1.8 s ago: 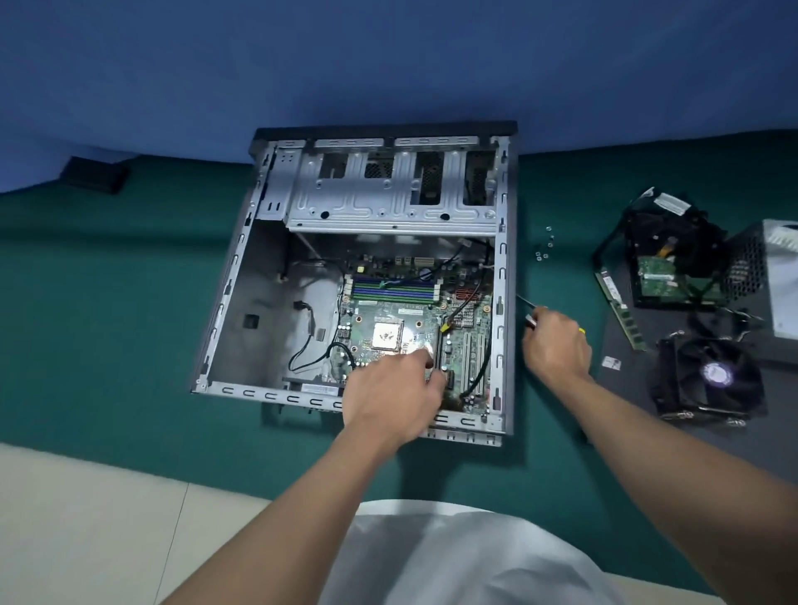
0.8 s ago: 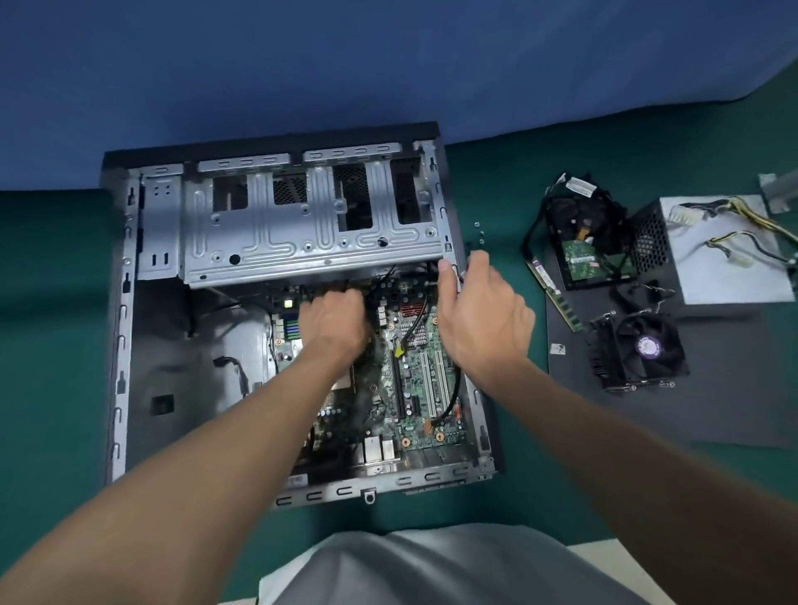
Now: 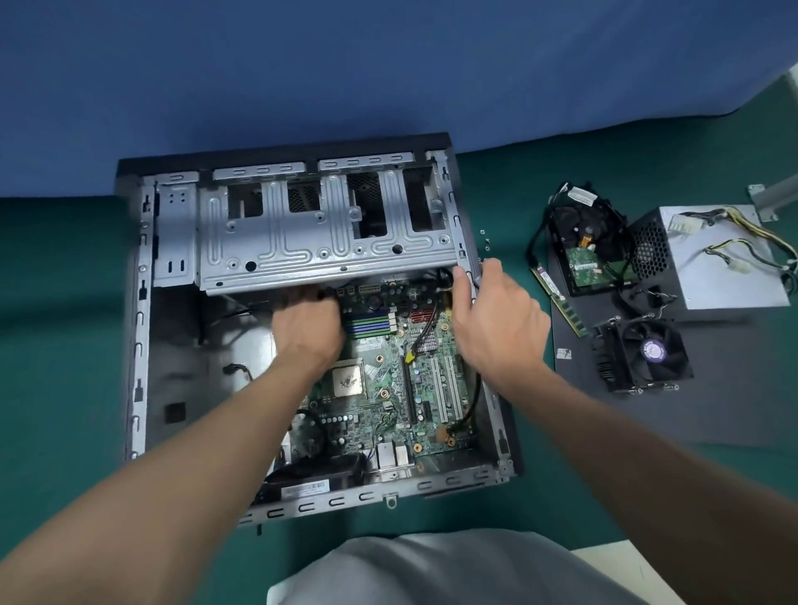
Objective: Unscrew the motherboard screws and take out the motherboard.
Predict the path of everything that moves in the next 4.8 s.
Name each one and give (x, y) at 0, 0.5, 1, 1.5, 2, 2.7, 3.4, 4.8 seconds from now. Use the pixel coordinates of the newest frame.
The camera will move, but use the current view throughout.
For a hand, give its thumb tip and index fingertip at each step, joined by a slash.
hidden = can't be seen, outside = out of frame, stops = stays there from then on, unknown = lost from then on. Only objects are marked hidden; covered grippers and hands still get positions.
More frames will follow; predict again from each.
small silver screwdriver: (474, 284) (357, 316) hidden hidden hidden hidden hidden hidden
left hand: (324, 325)/(322, 330) (214, 394)/(197, 352) (201, 372)/(128, 318) (197, 376)/(122, 321) stops
right hand: (464, 265)/(483, 283) (338, 316)/(360, 349) (401, 277)/(406, 307) (417, 282)/(411, 305) (413, 285)/(414, 308) (413, 284)/(416, 305) (404, 279)/(416, 283) (400, 273)/(413, 269)

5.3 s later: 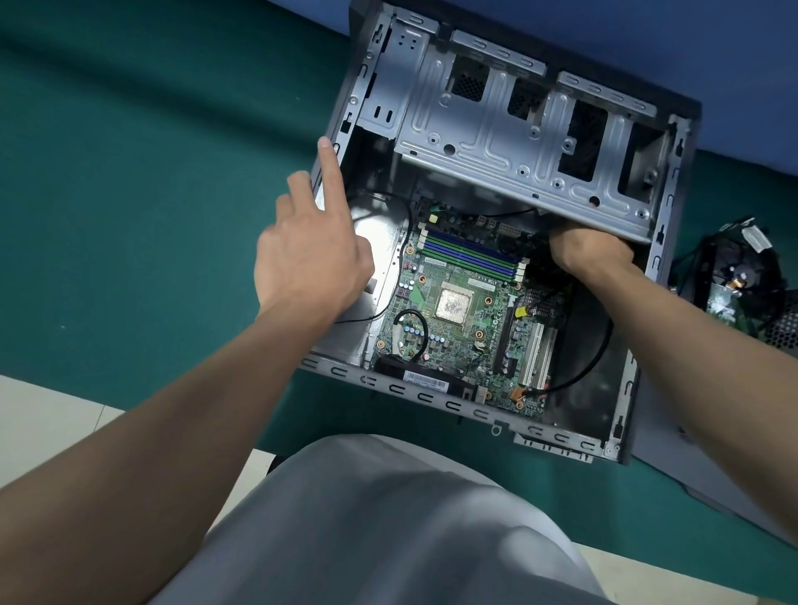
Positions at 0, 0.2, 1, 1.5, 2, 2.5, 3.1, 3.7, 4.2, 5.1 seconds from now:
right hand: (556, 225)/(569, 228) (542, 215)/(562, 206) (558, 220)/(574, 230) (556, 223)/(563, 227) (559, 219)/(572, 236) (560, 230)/(571, 247) (566, 233)/(571, 246) (560, 231)/(566, 243) (563, 228)/(570, 237) (561, 220)/(569, 233)

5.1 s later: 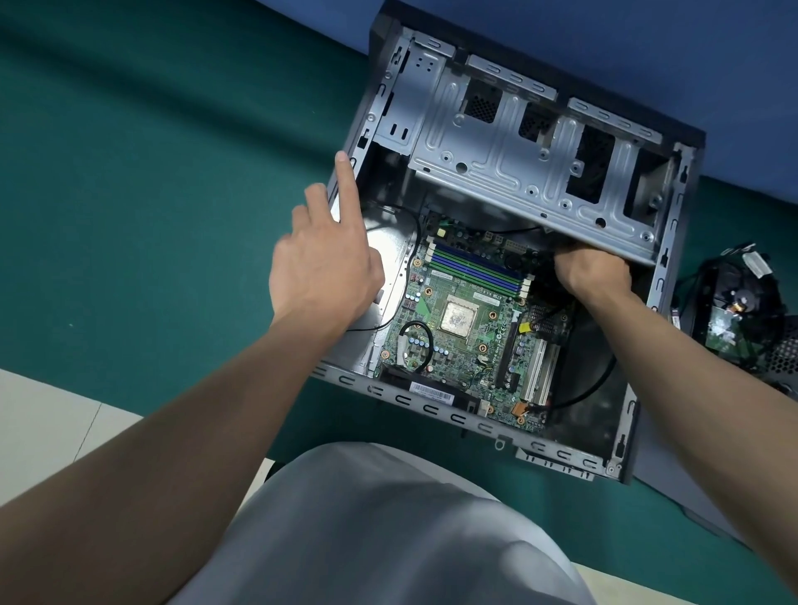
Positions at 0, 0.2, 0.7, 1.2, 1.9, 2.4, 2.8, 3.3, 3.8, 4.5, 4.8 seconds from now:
small silver screwdriver: hidden hidden hidden hidden hidden (573, 286) (668, 269) (658, 263) (655, 260) (660, 258) (676, 262)
left hand: (361, 245)/(332, 155) (361, 243)/(331, 153) (360, 244)/(333, 153) (360, 245)/(333, 155) (361, 245)/(334, 155) (363, 244)/(336, 158) (471, 288)/(465, 271) (499, 253)/(506, 268) (536, 247)/(524, 234) (524, 250)/(521, 258) (562, 281)/(553, 278)
right hand: (565, 238)/(573, 250) (564, 245)/(568, 251) (563, 233)/(574, 243) (568, 244)/(576, 259) (568, 264)/(573, 287) (575, 285)/(576, 274) (678, 279)/(682, 268) (669, 279)/(659, 278) (660, 276)/(646, 281) (666, 274)/(651, 283) (678, 271)/(667, 284)

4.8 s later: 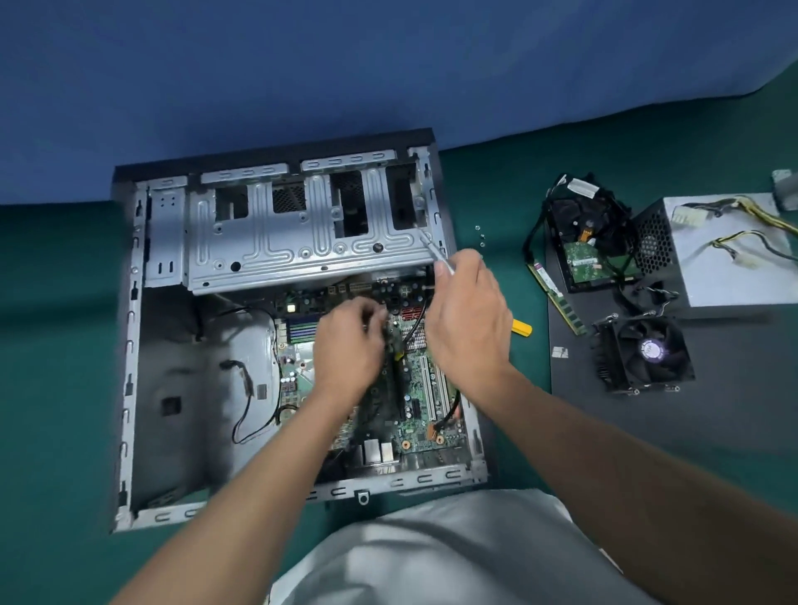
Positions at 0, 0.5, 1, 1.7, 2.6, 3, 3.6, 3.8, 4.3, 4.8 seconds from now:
small silver screwdriver: (439, 256) (546, 297) (508, 318) (517, 305) (273, 334) (262, 326) (263, 327) hidden hidden hidden
left hand: (384, 308)/(383, 307) (508, 327)/(506, 324) (501, 372)/(485, 321) (496, 390)/(479, 336) (177, 409)/(105, 353) (173, 419)/(102, 352) (174, 428)/(96, 353) (174, 425)/(97, 352) (175, 426)/(92, 355) (170, 430)/(89, 354)
right hand: (443, 262)/(447, 276) (551, 308)/(542, 317) (512, 328)/(502, 333) (529, 315)/(517, 325) (258, 343)/(266, 345) (250, 330)/(262, 326) (277, 333)/(272, 340) (281, 333)/(271, 346) (257, 324)/(263, 343) (229, 334)/(271, 341)

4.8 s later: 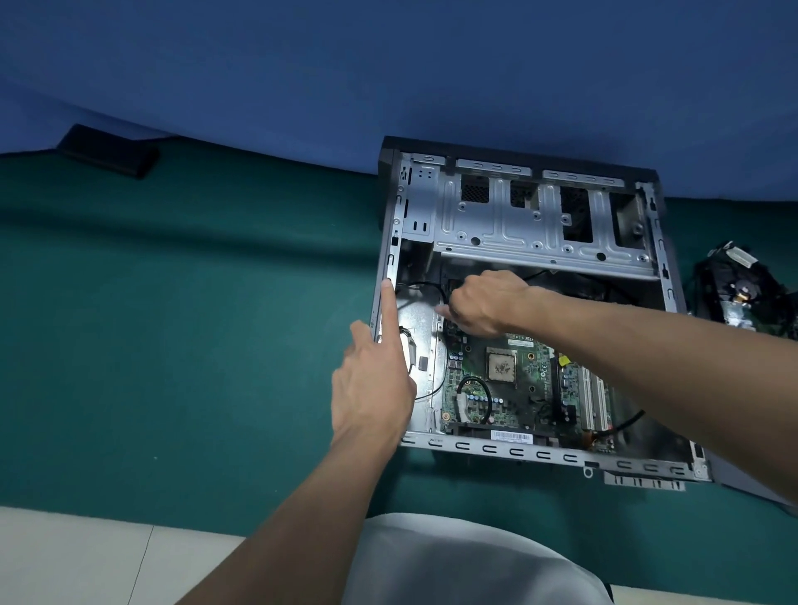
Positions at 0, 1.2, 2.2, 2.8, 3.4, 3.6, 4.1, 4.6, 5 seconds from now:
right hand: (437, 300)/(475, 316) (470, 303)/(473, 308) (474, 306)/(467, 308) (470, 308)/(462, 305) (460, 300)/(467, 302) (464, 293)/(473, 302) (465, 295)/(474, 303) (474, 300)/(474, 303) (476, 306)/(469, 309)

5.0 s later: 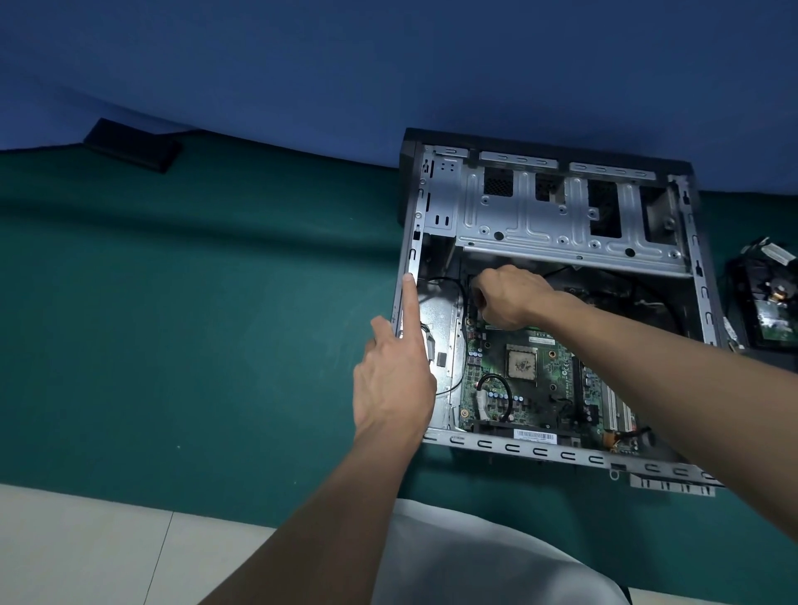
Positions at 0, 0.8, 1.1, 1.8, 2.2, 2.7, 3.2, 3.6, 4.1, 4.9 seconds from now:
small silver screwdriver: hidden (480, 312) (478, 316) (472, 325) (481, 325) (495, 321) (506, 324) (488, 329) (545, 310) (682, 363)
left hand: (399, 364)/(395, 274) (400, 364)/(396, 273) (402, 364)/(396, 273) (402, 365)/(396, 273) (401, 366)/(396, 274) (400, 367)/(396, 274) (399, 368)/(396, 274) (399, 368)/(396, 274) (411, 355)/(398, 271) (611, 381)/(589, 379)
right hand: (497, 302)/(489, 305) (480, 320)/(488, 325) (483, 321)/(486, 336) (489, 340)/(485, 345) (493, 341)/(481, 339) (497, 326)/(495, 330) (513, 327)/(503, 330) (508, 330)/(499, 339) (546, 313)/(547, 318) (680, 369)/(673, 369)

